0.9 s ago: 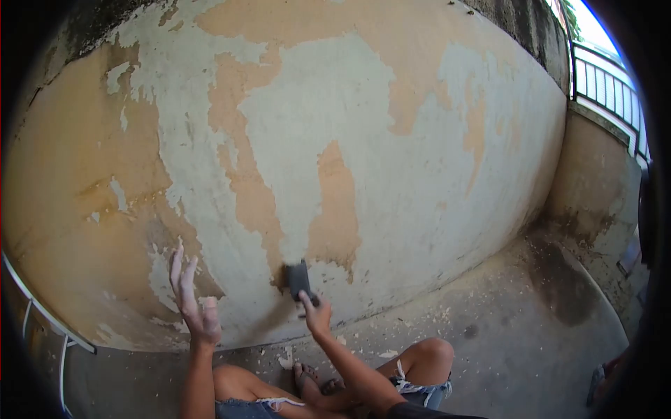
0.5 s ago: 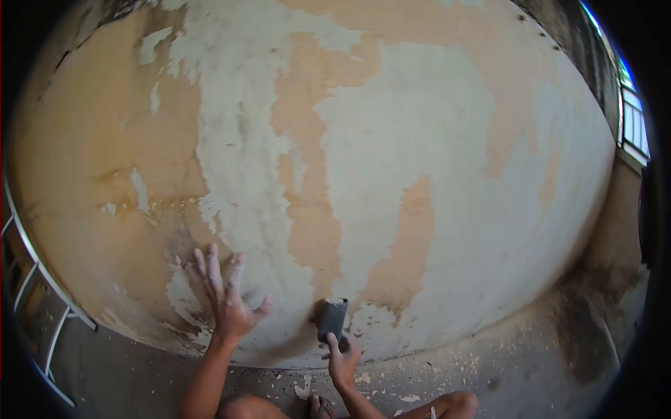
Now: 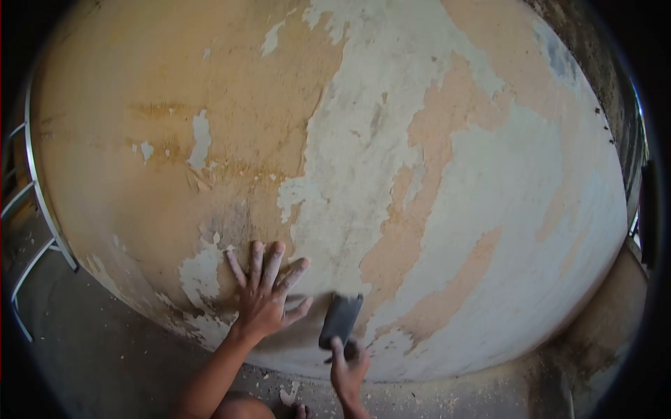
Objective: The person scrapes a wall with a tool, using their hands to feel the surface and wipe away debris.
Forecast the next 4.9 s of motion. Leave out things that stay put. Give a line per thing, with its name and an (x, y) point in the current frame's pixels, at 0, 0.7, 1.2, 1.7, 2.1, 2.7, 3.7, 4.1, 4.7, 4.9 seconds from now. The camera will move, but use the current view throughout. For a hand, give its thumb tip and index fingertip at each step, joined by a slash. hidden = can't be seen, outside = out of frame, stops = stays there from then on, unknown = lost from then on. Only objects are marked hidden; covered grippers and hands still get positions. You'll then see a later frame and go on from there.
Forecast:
dark flat scraper tool: (341, 321) (337, 310) (364, 255) (325, 301) (347, 294) (345, 281) (361, 286) (358, 286) (371, 212) (358, 290)
left hand: (309, 300)/(304, 260) (302, 292)/(299, 259) (276, 301)/(263, 269) (275, 307)/(264, 276) (326, 332)/(329, 320) (332, 301)/(336, 310) (351, 303)/(342, 310) (353, 291)/(341, 289) (359, 248)/(349, 261) (349, 299)/(340, 301)
right hand: (336, 335)/(338, 334) (334, 323)/(335, 326) (348, 287)/(346, 288) (318, 321)/(319, 323) (344, 322)/(344, 315) (442, 250)/(463, 221) stops

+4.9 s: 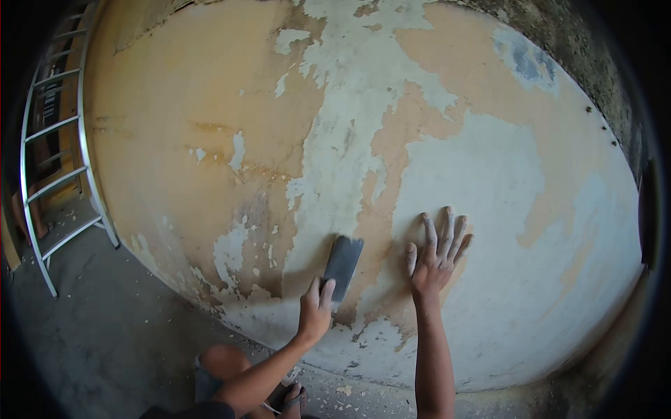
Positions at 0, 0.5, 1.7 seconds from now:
dark flat scraper tool: (342, 268) (344, 250) (357, 222)
left hand: (332, 272)/(328, 277) (333, 260)/(327, 268) (345, 235)/(340, 247)

